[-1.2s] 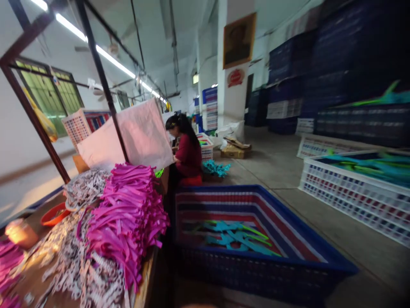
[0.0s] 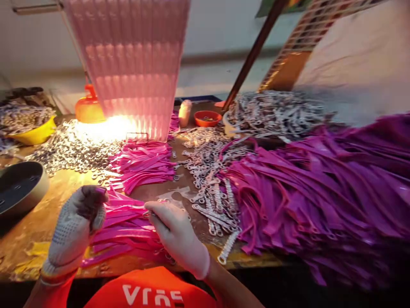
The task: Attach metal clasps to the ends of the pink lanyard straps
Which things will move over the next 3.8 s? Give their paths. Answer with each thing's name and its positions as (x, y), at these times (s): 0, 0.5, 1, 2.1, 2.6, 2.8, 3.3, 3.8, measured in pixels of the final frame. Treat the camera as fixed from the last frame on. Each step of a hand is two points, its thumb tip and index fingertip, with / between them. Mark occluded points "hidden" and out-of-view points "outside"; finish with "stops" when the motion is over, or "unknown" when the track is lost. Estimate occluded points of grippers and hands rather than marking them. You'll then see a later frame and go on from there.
small metal clasp: hidden hidden hidden hidden (201, 183) (156, 202) (139, 213) (161, 195)
left hand: (107, 194)/(107, 194) (138, 204)/(135, 221) (146, 215)/(155, 213) (128, 191)/(137, 196) (136, 209)/(138, 205) (136, 213)/(135, 212) (137, 207)/(135, 201) (160, 165)/(161, 167)
right hand: (151, 214)/(143, 207) (147, 211)/(143, 210) (157, 208)/(154, 202) (208, 183)/(208, 183) (200, 184)/(199, 183) (167, 200)/(162, 194) (140, 216)/(145, 220) (163, 195)/(161, 199)

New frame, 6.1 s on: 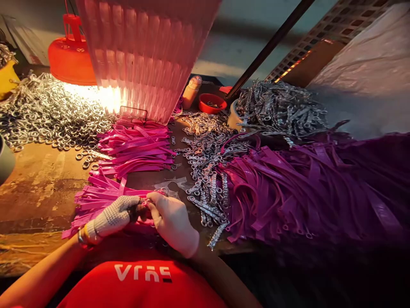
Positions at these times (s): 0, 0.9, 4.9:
pink lanyard strap: (122, 208) (129, 213) hidden
small metal clasp: (145, 201) (155, 216) hidden
right hand: (150, 206)/(148, 201) (149, 229)/(160, 222) (125, 175)/(120, 175)

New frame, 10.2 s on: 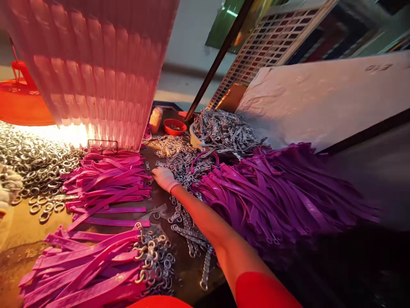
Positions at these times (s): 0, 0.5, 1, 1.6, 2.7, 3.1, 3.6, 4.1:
handful of metal rings: hidden (56, 212) (69, 236) (88, 273) (107, 284) (114, 288) (115, 281) (134, 221)
pink lanyard strap: (115, 222) (115, 222) (115, 222) (115, 222) (115, 222) (115, 222) (115, 222) (126, 229)
small metal clasp: hidden (159, 176) (153, 214) hidden (126, 247) (134, 248) (127, 255) (164, 218)
right hand: (153, 175)/(153, 174) (161, 176)/(159, 174) (156, 213)/(151, 212) (108, 248)/(107, 249) (129, 250)/(123, 242) (133, 248)/(132, 238) (128, 259)/(133, 260) (168, 217)/(163, 224)

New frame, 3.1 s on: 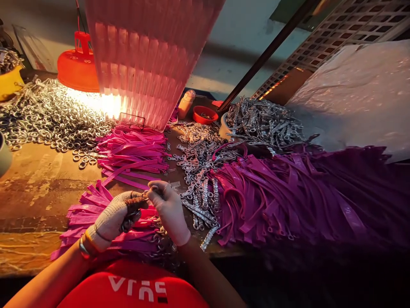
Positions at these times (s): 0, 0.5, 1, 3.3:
handful of metal rings: (131, 214) (132, 211) (151, 181) (136, 200)
pink lanyard strap: (131, 182) (131, 182) (142, 186) (126, 207)
small metal clasp: (149, 193) (142, 198) (178, 182) (147, 196)
left hand: (145, 197)/(145, 204) (145, 197)/(142, 201) (157, 184)/(154, 185) (149, 196)/(143, 203)
right hand: (149, 193)/(148, 187) (143, 201)/(146, 205) (181, 181)/(176, 188) (149, 199)/(148, 194)

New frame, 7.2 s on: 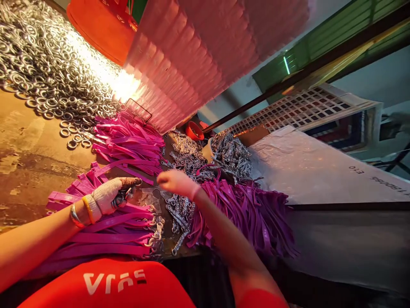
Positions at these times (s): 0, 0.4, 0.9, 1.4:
handful of metal rings: (122, 196) (134, 199) (145, 214) (155, 208)
small metal clasp: hidden (166, 195) (159, 204) (161, 200)
left hand: (138, 184)/(141, 186) (149, 190)/(145, 194) (161, 204)/(150, 208) (170, 202)/(157, 205)
right hand: (160, 183)/(158, 184) (169, 197)/(166, 196) (159, 207)/(154, 200) (158, 202)/(157, 208)

